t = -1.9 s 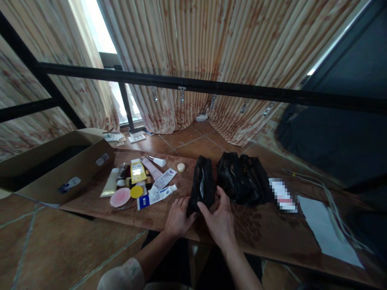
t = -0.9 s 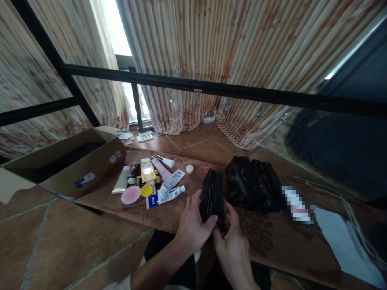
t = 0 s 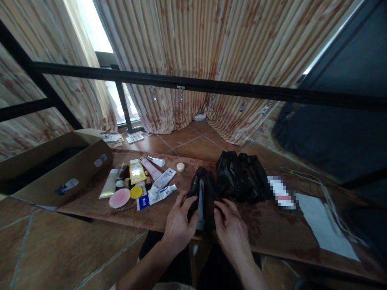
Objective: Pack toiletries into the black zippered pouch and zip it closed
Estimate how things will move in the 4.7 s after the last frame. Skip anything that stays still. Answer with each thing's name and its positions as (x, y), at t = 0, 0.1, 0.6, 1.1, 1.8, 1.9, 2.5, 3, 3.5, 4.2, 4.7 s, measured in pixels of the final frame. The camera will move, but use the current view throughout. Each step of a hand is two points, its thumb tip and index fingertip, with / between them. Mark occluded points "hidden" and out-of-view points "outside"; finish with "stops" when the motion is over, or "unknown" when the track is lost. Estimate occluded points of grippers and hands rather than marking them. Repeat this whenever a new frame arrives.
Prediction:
small jar with yellow lid: (136, 193) (136, 193) (136, 193) (136, 193) (136, 194) (137, 194) (163, 202) (161, 208) (167, 208) (171, 208) (163, 202)
left hand: (195, 211)/(197, 199) (198, 215)/(199, 198) (198, 223)/(201, 205) (175, 214)/(177, 200) (140, 196)/(134, 188) (141, 197)/(136, 187) (154, 199)/(167, 195) (157, 201)/(168, 203) (168, 207)/(167, 199) (174, 215)/(171, 197) (166, 209)/(162, 193)
right hand: (219, 211)/(214, 203) (213, 214)/(210, 205) (207, 222)/(207, 212) (204, 226)/(204, 213) (203, 226)/(205, 213) (202, 225)/(204, 213) (202, 227)/(204, 215) (205, 225)/(203, 215) (206, 225)/(204, 215) (203, 226)/(204, 216) (202, 229)/(204, 215)

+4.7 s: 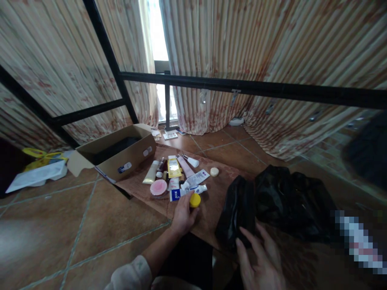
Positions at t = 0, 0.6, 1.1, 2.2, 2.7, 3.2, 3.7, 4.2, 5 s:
black zippered pouch: (236, 212) (236, 212) (236, 212) (236, 212) (236, 212) (236, 212) (238, 204) (236, 210) (238, 208)
amber jar with black lid: (166, 175) (166, 175) (165, 173) (187, 189) (213, 224) (236, 248) (252, 216) hidden hidden
left hand: (197, 208)/(195, 192) (194, 207)/(191, 191) (165, 178)/(168, 169) (190, 199)/(189, 183) (207, 205)/(225, 214) (229, 222)/(234, 237) (234, 224)/(236, 207) (216, 219)/(226, 207) (225, 217)/(227, 204)
right hand: (238, 244)/(241, 230) (238, 245)/(241, 231) (239, 242)/(239, 230) (240, 241)/(239, 230) (246, 251)/(244, 232) (235, 263)/(242, 236) (252, 228)/(258, 208) (247, 235)/(242, 222) (236, 220)/(232, 218)

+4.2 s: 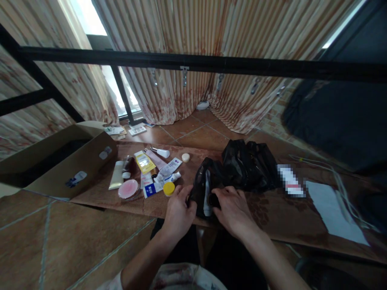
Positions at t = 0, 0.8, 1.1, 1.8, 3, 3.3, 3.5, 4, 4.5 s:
black zippered pouch: (207, 188) (209, 185) (207, 189) (209, 189) (208, 178) stops
right hand: (217, 206)/(212, 197) (206, 197)/(203, 196) (220, 196)/(218, 187) (211, 219)/(212, 208) (211, 205)/(213, 193) (210, 204)/(212, 193) stops

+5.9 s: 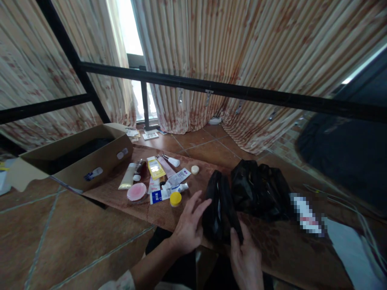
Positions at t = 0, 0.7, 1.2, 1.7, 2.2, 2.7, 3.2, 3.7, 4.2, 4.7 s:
left hand: (197, 227)/(210, 202) (194, 212)/(205, 210) (204, 222)/(220, 215) (210, 229)/(226, 224) (218, 240)/(223, 237) (216, 236)/(211, 236) (219, 239)/(220, 236) (218, 240)/(225, 232) (193, 227)/(200, 224) (174, 211)/(179, 207)
right hand: (233, 229)/(234, 217) (238, 223)/(241, 211) (232, 224)/(236, 209) (227, 224)/(230, 213) (228, 236)/(225, 223) (238, 235)/(232, 227) (238, 236)/(234, 223) (234, 235)/(233, 223) stops

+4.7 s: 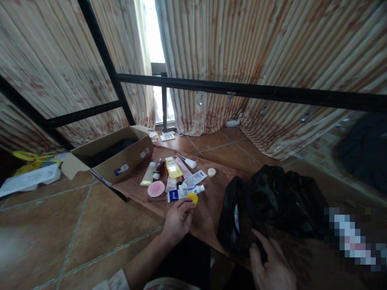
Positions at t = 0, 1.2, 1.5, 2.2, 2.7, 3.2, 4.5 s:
black zippered pouch: (238, 215) (238, 215) (238, 216) (240, 214) (242, 215) (243, 207) (237, 209)
white tube with purple print: (195, 180) (195, 180) (195, 179) (204, 184) (211, 212) (242, 235) (245, 225)
left hand: (191, 210)/(197, 207) (185, 190)/(186, 182) (184, 188)/(187, 183) (195, 204)/(195, 201) (224, 247)/(220, 242) (213, 243)/(217, 239) (245, 235)/(252, 258)

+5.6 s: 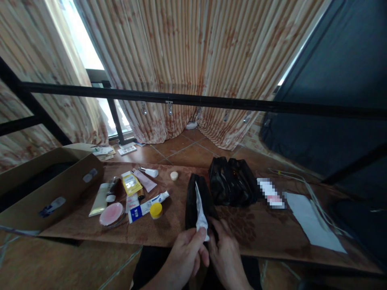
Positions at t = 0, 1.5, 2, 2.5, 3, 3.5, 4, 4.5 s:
white tube with purple print: (200, 212) (201, 212) (200, 210) (201, 212) (204, 214) (198, 202) (197, 207) (198, 210)
left hand: (205, 225)/(210, 242) (210, 233)/(209, 218) (208, 233)/(210, 222) (210, 237)/(210, 227) (210, 241)/(210, 229) (203, 228)/(205, 219) (200, 228)/(201, 216) (200, 232)/(205, 223)

